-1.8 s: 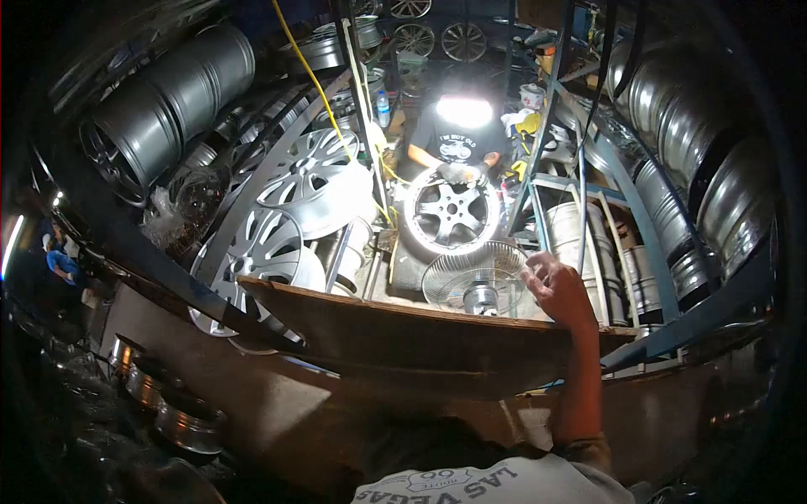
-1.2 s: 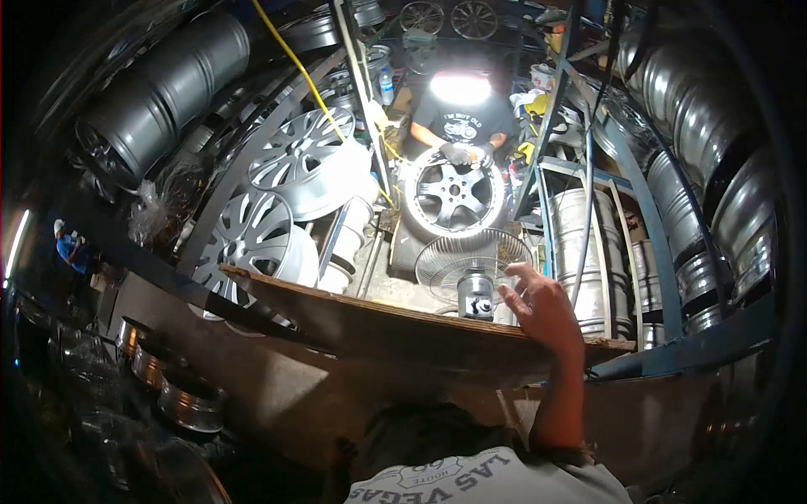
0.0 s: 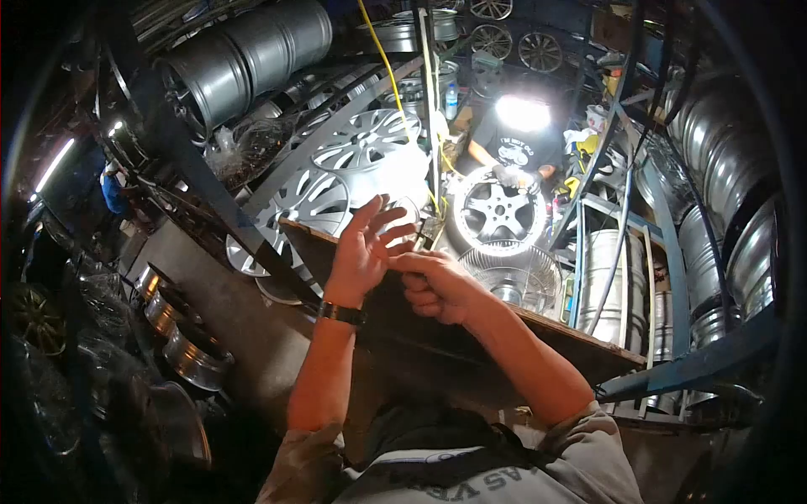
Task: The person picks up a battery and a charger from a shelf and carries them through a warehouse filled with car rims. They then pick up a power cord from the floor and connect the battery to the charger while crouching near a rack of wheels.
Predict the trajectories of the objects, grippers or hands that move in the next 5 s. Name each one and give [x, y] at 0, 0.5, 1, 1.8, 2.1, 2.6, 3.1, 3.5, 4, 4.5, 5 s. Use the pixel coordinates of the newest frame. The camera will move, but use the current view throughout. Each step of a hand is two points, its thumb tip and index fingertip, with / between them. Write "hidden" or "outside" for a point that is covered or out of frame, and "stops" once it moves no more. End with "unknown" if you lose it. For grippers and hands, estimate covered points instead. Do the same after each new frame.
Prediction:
left hand: [374, 202]/[388, 202] [372, 179]/[362, 205] [380, 218]/[366, 221] [382, 219]/[367, 222] stops
right hand: [395, 259]/[409, 268] [386, 310]/[413, 313] [529, 269]/[544, 267] [567, 295]/[579, 291] [569, 295]/[581, 291] [573, 291]/[584, 288] [578, 290]/[588, 287] [575, 297]/[586, 294] [575, 298]/[586, 295] [572, 296]/[585, 294] [577, 281]/[579, 282]

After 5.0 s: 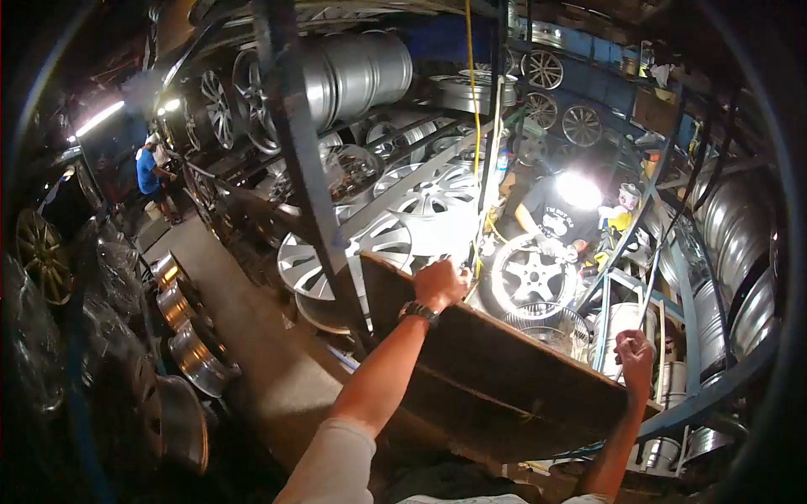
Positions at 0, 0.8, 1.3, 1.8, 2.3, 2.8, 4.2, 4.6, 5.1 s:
right hand: [618, 337]/[618, 338] [527, 319]/[536, 304] [537, 345]/[540, 335] [535, 349]/[539, 332] [579, 315]/[580, 298] [620, 298]/[618, 303] [635, 293]/[634, 295] stops

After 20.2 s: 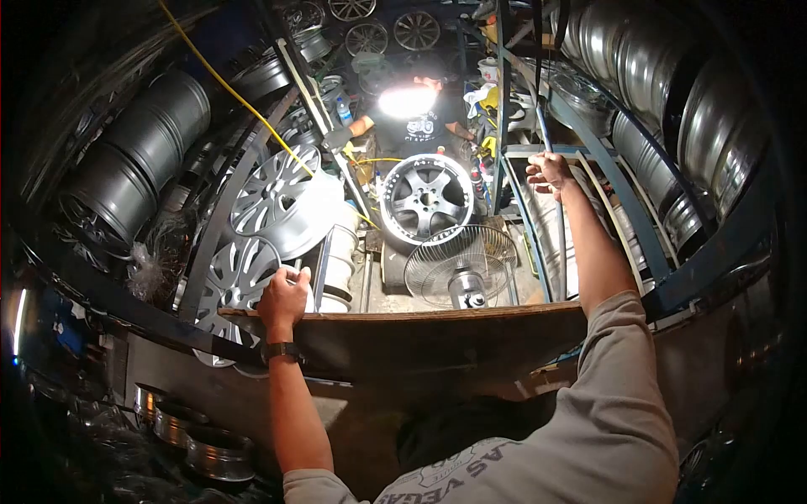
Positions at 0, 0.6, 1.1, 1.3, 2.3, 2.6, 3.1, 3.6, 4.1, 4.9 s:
silver star-shaped wheel center cap: hidden hidden hidden hidden hidden [479, 143] [479, 143] [479, 143] [492, 118] [483, 122]
right hand: [529, 157]/[529, 159] [528, 160]/[528, 163] [529, 160]/[529, 162] [528, 159]/[530, 162] [530, 160]/[531, 162] [529, 159]/[529, 163] [529, 164]/[529, 167] [510, 162]/[513, 167] [501, 144]/[528, 151] [494, 155]/[505, 161]

